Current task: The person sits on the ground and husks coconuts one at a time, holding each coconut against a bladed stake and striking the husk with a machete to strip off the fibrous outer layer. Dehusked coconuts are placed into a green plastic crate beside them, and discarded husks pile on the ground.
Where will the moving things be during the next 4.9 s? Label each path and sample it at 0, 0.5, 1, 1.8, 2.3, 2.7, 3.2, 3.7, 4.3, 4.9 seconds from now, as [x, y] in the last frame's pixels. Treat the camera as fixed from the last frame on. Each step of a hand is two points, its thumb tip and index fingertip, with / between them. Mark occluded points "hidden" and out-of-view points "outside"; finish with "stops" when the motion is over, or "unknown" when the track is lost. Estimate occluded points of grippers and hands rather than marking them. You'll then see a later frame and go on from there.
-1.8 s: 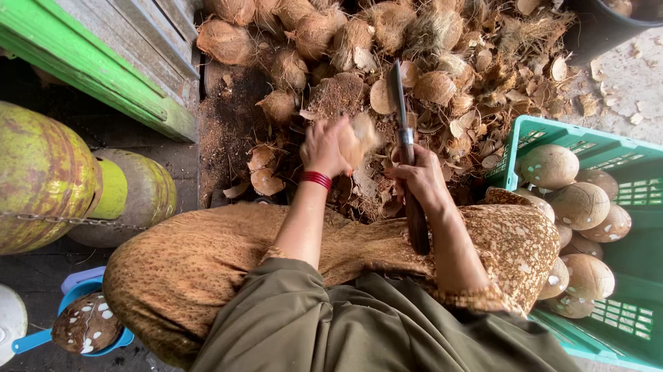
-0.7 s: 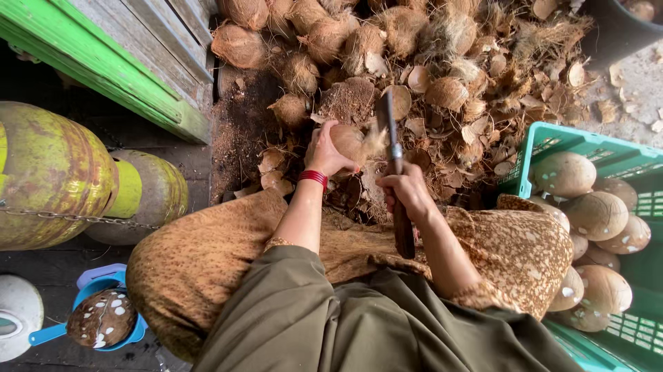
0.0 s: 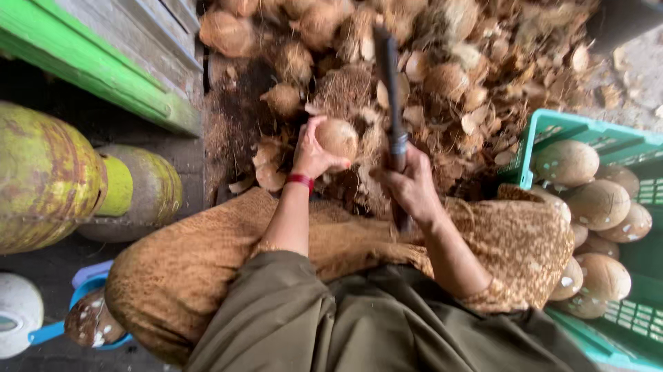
round brown coconut: [335, 142] [343, 139] [341, 141] [337, 144] [331, 144] [326, 144] [315, 150] [343, 137] [357, 143] [339, 136]
machete with dark wooden handle: [398, 143] [394, 162] [379, 175] [398, 147] [388, 152] [371, 170] [367, 181] [395, 165] [403, 173] [369, 170]
left hand: [350, 165]/[325, 119] [355, 158]/[330, 116] [358, 157]/[332, 118] [339, 138]/[315, 127] [336, 134]/[310, 127] [324, 133]/[299, 131] [299, 136]/[298, 150] [363, 159]/[323, 107] [370, 170]/[345, 119] [352, 167]/[332, 115]
right hand: [375, 180]/[384, 179] [381, 190]/[388, 187] [368, 198]/[375, 196] [380, 180]/[389, 178] [377, 185]/[384, 183] [365, 196]/[370, 192] [363, 205]/[368, 203] [382, 192]/[388, 190] [384, 189]/[385, 186] [361, 192]/[366, 190]

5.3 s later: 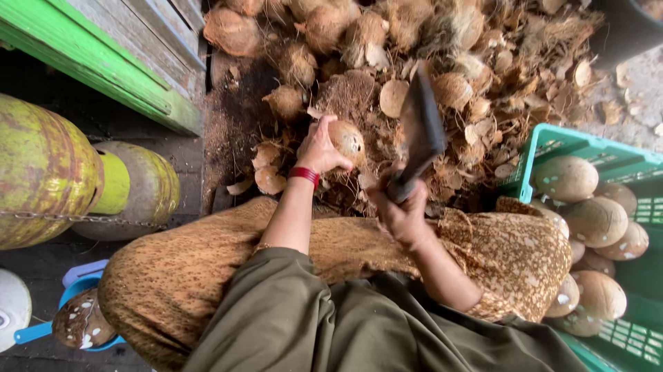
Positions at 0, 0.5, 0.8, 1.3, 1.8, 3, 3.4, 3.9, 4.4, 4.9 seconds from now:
machete with dark wooden handle: [405, 180] [390, 179] [374, 172] [385, 170] [377, 171] [376, 175] [377, 171] [368, 171] [368, 172] [378, 170]
left hand: [350, 168]/[335, 115] [346, 168]/[335, 119] [349, 166]/[334, 117] [347, 168]/[338, 113] [362, 159]/[336, 109] [344, 167]/[318, 114] [349, 166]/[337, 116] [348, 167]/[333, 118] [355, 164]/[339, 115] [355, 165]/[336, 116]
right hand: [374, 189]/[380, 194] [368, 194]/[374, 194] [368, 197]/[374, 194] [376, 202]/[383, 197] [373, 190]/[371, 185] [365, 201]/[372, 198] [366, 192]/[370, 189] [366, 193]/[367, 185] [357, 197]/[365, 194] [371, 191]/[375, 188]

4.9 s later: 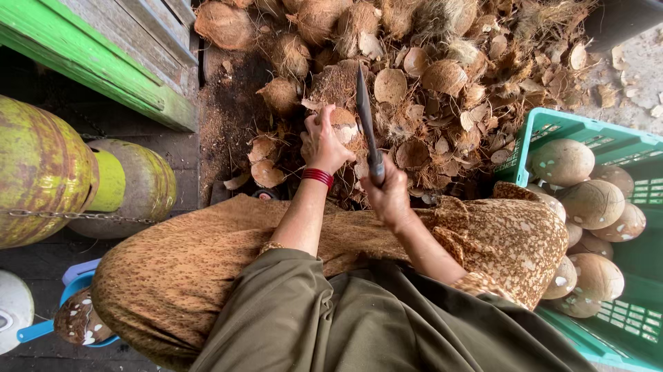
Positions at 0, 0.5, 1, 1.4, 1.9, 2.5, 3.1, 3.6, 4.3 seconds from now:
machete with dark wooden handle: [375, 161] [384, 150] [375, 153] [368, 160] [369, 161] [371, 161] [379, 156] [369, 159] [375, 153]
left hand: [352, 157]/[331, 109] [343, 162]/[335, 110] [345, 163]/[326, 110] [341, 162]/[328, 110] [336, 163]/[325, 112] [342, 165]/[326, 111] [332, 164]/[335, 109] [346, 159]/[309, 117] [344, 153]/[313, 108]
right hand: [369, 182]/[373, 180] [370, 174]/[379, 176] [368, 186]/[373, 183] [360, 189]/[365, 183] [363, 191]/[369, 185] [360, 179]/[362, 174] [366, 182]/[371, 178] [358, 191]/[363, 185] [368, 184]/[374, 180]

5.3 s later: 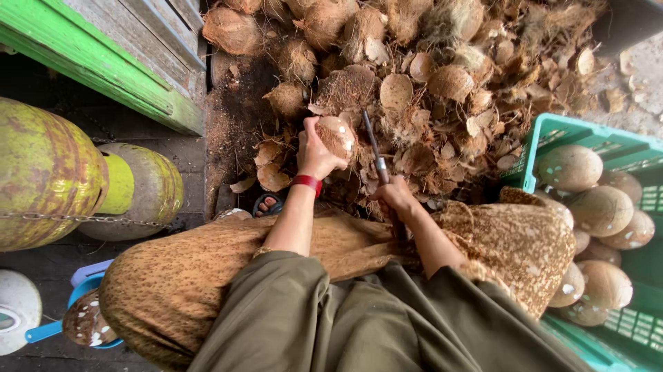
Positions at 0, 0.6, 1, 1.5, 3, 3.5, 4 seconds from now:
round brown coconut: [333, 139] [339, 135] [341, 134] [347, 135] [334, 139] [342, 131] [342, 131]
left hand: [347, 165]/[319, 119] [352, 162]/[328, 119] [360, 151]/[318, 126] [356, 164]/[342, 114] [345, 164]/[331, 113] [353, 162]/[330, 114] [361, 162]/[336, 113]
right hand: [372, 196]/[373, 192] [371, 179]/[373, 176] [373, 194]/[377, 188] [379, 183]/[382, 180] [371, 190]/[374, 186] [372, 187]/[371, 183] [370, 191]/[374, 186]

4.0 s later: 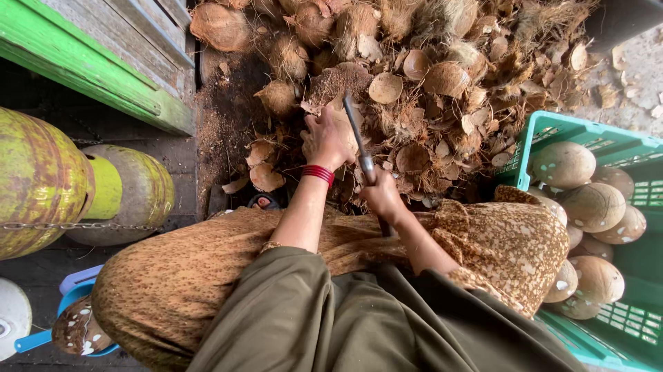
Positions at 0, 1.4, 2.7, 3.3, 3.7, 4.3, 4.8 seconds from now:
machete with dark wooden handle: [367, 165] [385, 161] [376, 154] [380, 148] [370, 166] [379, 157] [372, 168]
left hand: [355, 161]/[329, 111] [354, 160]/[341, 108] [349, 159]/[323, 109] [349, 160]/[327, 114] [342, 162]/[323, 115] [348, 154]/[328, 106] [346, 154]/[312, 116]
right hand: [365, 191]/[369, 185] [376, 183]/[381, 181] [367, 183]/[373, 181] [369, 177]/[377, 174] [360, 193]/[367, 190] [365, 182]/[369, 179] [365, 193]/[370, 191]

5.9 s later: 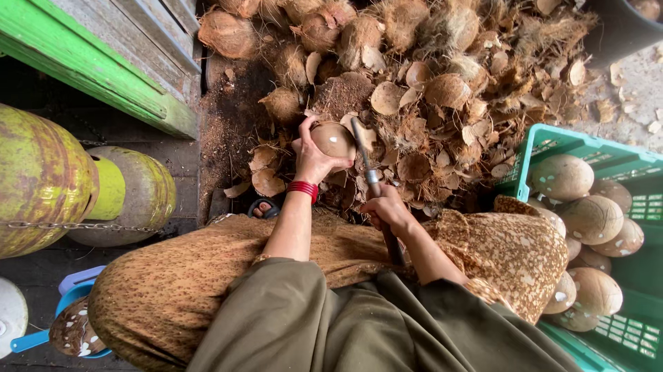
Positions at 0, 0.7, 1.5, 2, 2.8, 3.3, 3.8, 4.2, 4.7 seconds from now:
round brown coconut: [331, 145] [332, 146] [330, 145] [327, 142] [332, 119] [293, 110] [566, 164] [601, 179] hidden
machete with dark wooden handle: [372, 178] [377, 172] [386, 156] [386, 169] [393, 163] [385, 167] [403, 157] [420, 152] [408, 172]
left hand: [352, 163]/[314, 119] [344, 170]/[324, 121] [345, 165]/[321, 121] [345, 156]/[318, 114] [322, 125]/[329, 105] [252, 110]/[297, 87] [547, 146]/[532, 138] [403, 100]/[392, 89] [289, 122]/[275, 109]
right hand: [364, 205]/[371, 198] [367, 199]/[373, 197] [374, 187]/[384, 185] [376, 192]/[381, 190] [382, 186]/[388, 180] [382, 189]/[380, 186] [387, 171]/[390, 168] [406, 174]/[409, 171] [408, 195]/[418, 184]

